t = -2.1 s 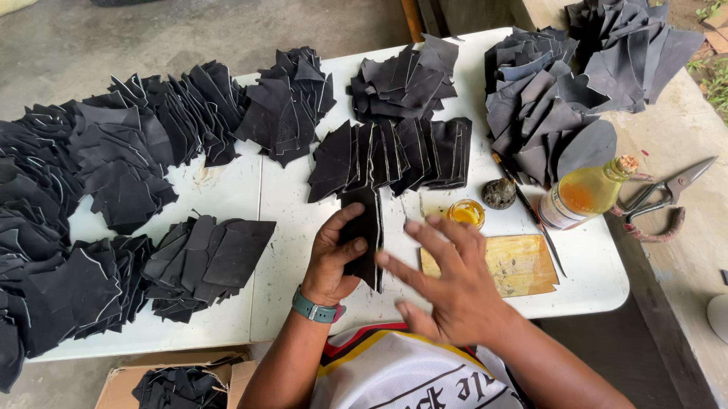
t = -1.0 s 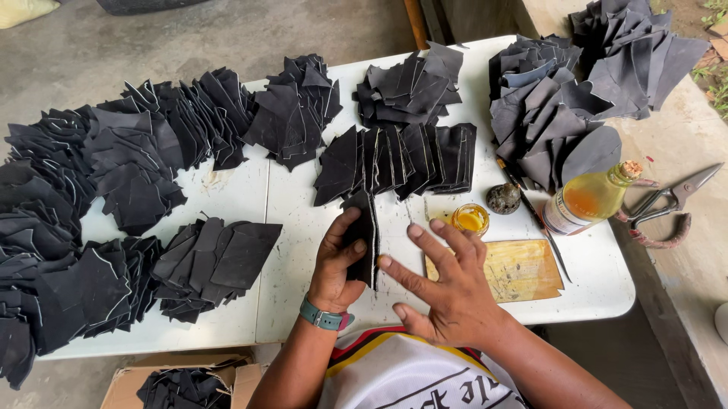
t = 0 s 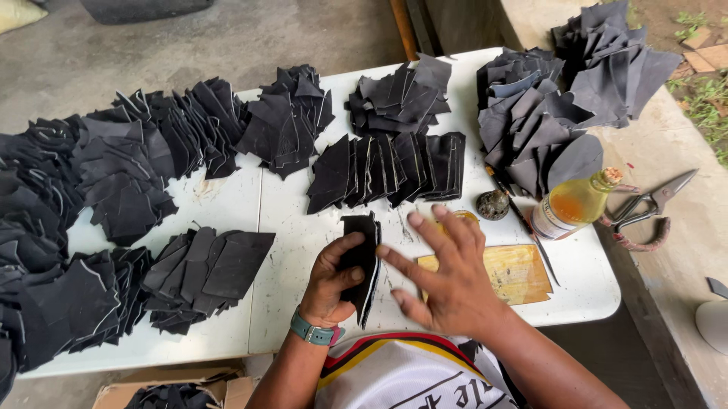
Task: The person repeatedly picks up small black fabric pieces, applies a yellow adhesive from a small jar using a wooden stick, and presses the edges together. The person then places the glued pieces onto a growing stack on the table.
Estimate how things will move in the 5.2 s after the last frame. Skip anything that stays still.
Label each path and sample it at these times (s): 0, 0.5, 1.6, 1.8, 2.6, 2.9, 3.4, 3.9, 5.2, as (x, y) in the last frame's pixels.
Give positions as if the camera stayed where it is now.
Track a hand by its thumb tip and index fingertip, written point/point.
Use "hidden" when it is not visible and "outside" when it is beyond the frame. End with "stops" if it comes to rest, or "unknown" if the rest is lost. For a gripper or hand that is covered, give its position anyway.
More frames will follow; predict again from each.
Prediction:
black fabric piece: (362, 264) (364, 269) (358, 267) (360, 274) (360, 269) (353, 265) (345, 259) (292, 223) (283, 203)
left hand: (360, 272)/(361, 237) (362, 279)/(369, 239) (356, 277)/(357, 237) (356, 285)/(362, 244) (356, 277)/(359, 239) (353, 272)/(351, 235) (346, 266)/(344, 232) (293, 230)/(289, 204) (254, 272)/(206, 253)
right hand: (394, 291)/(383, 252) (396, 284)/(385, 245) (385, 298)/(376, 255) (392, 270)/(384, 229) (390, 295)/(376, 259) (382, 326)/(369, 281) (378, 334)/(359, 291) (398, 261)/(392, 219) (324, 297)/(319, 235)

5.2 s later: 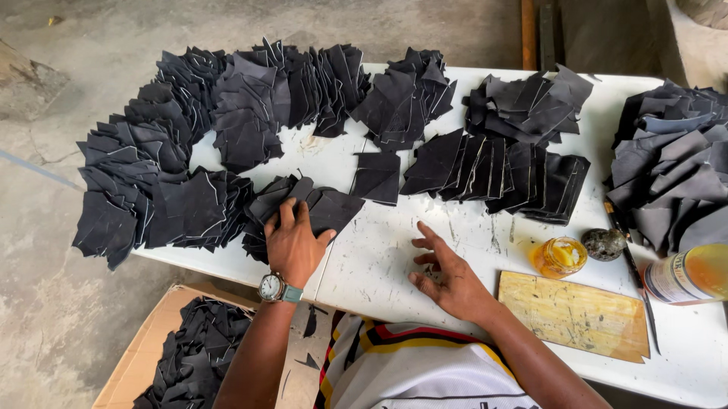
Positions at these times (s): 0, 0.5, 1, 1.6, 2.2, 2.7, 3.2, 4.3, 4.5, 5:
black fabric piece: (333, 212) (329, 212) (397, 233) (437, 263) (445, 237) (456, 239) (482, 234) (458, 255) (461, 267) (460, 267)
left hand: (334, 232)/(297, 202) (320, 222)/(299, 200) (369, 246)/(371, 227) (395, 268)/(400, 259) (422, 243)/(429, 228) (441, 245)/(443, 219) (458, 241)/(456, 206) (442, 259)/(447, 241) (441, 270)/(450, 257) (440, 269)/(448, 253)
right hand: (403, 276)/(414, 215) (409, 271)/(422, 213) (492, 272)/(500, 254) (552, 265)/(564, 235) (543, 273)/(552, 251) (565, 285)/(584, 247) (478, 282)/(487, 253) (476, 288)/(493, 243) (507, 295)/(501, 250) (488, 297)/(478, 255)

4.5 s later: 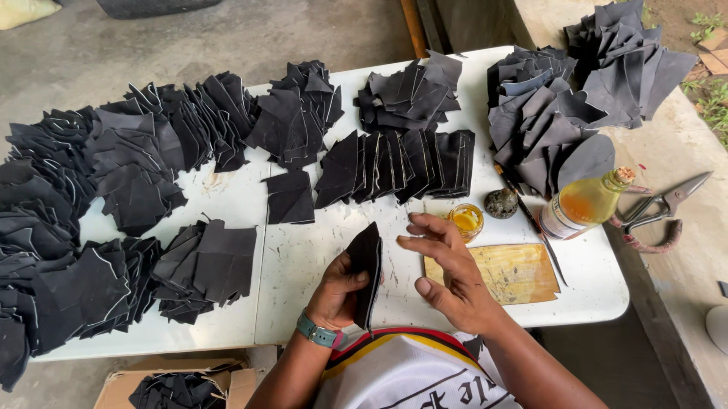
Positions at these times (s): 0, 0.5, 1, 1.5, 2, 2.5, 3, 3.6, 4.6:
left hand: (367, 273)/(374, 257) (365, 273)/(371, 255) (365, 277)/(371, 254) (366, 273)/(374, 245) (360, 271)/(361, 249) (362, 270)/(366, 254) (364, 272)/(372, 251) (360, 271)/(367, 260) (362, 265)/(365, 245)
right hand: (418, 283)/(403, 242) (399, 290)/(381, 253) (404, 281)/(392, 240) (394, 294)/(380, 255) (464, 242)/(461, 221) (441, 278)/(435, 238) (404, 304)/(380, 256) (401, 300)/(381, 258) (389, 312)/(377, 270)

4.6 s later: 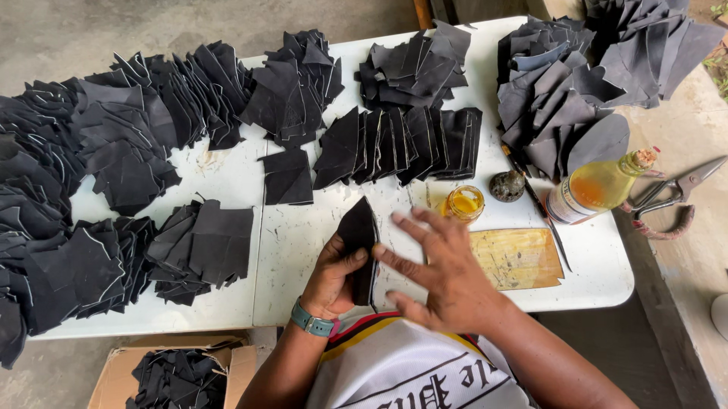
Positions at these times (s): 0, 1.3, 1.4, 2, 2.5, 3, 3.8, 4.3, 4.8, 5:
black fabric piece: (361, 247) (361, 234) (358, 234) (348, 225) (350, 228) (356, 230) (364, 223) (371, 218) stops
left hand: (363, 250)/(367, 229) (365, 250)/(364, 214) (364, 248)/(361, 213) (358, 236)/(347, 211) (363, 253)/(356, 211) (364, 256)/(361, 213) (370, 246)/(368, 204) (378, 235)/(376, 198) (379, 239)/(377, 203) (378, 242)/(377, 208)
right hand: (391, 299)/(379, 256) (469, 220)/(467, 200) (452, 230)/(456, 202) (389, 261)/(403, 222) (393, 303)/(385, 253) (389, 311)/(381, 270) (447, 235)/(455, 207) (467, 281)/(458, 242) (421, 296)/(402, 252) (413, 287)/(396, 242)

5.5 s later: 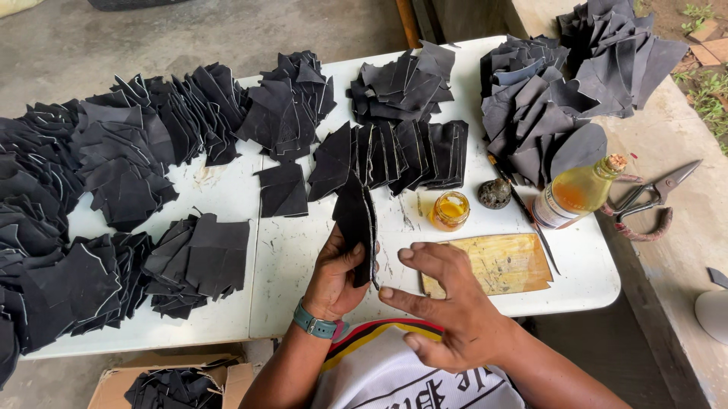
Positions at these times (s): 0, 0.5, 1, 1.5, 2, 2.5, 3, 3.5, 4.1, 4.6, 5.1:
black fabric piece: (356, 227) (363, 241) (368, 245) (357, 232) (366, 250) (371, 260) (364, 251) (365, 248) (273, 211) (234, 182) (229, 187)
left hand: (362, 246)/(362, 224) (363, 261)/(368, 231) (367, 262)/(371, 234) (360, 255)/(363, 233) (365, 270)/(370, 235) (364, 280)/(374, 245) (359, 270)/(365, 244) (359, 266)/(366, 245) (277, 223)/(272, 201) (242, 186)/(225, 174) (210, 186)/(194, 174)
right hand: (406, 336)/(384, 298) (392, 295)/(378, 254) (400, 302)/(380, 262) (389, 335)/(376, 293) (390, 311)/(379, 265) (391, 278)/(382, 230) (397, 295)/(382, 247) (394, 293)/(384, 251) (423, 304)/(420, 257) (441, 265)/(452, 220) (448, 259)/(459, 218)

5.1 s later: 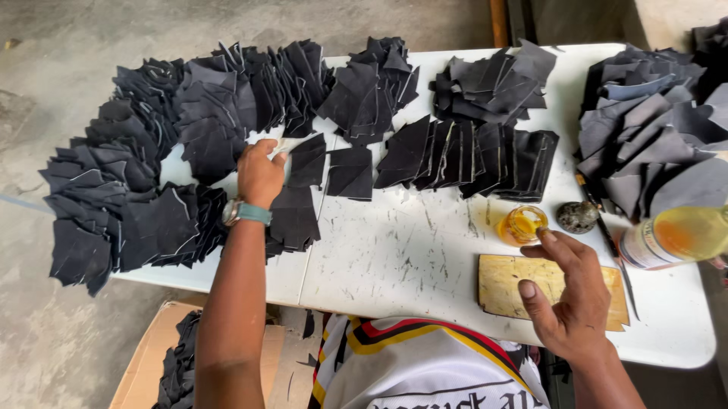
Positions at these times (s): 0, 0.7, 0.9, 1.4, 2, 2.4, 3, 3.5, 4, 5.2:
bunch of black fabric pieces: (293, 217) (271, 212) (285, 224) (291, 225) (293, 229) (292, 239) (304, 243) (310, 244) (385, 257) (442, 241)
left hand: (286, 158)/(274, 144) (252, 199)/(241, 185) (269, 204)/(263, 189) (297, 223)/(275, 187) (295, 219)/(284, 189) (292, 216)/(281, 203) (309, 229)/(303, 200) (314, 229)/(317, 202) (378, 229)/(374, 212) (421, 251)/(389, 200)
right hand: (523, 278)/(544, 236) (519, 270)/(542, 231) (512, 270)/(533, 232) (505, 268)/(525, 229) (495, 269)/(514, 231) (488, 268)/(505, 229) (481, 270)/(494, 231) (469, 274)/(480, 235) (426, 262)/(441, 206) (450, 257)/(465, 205)

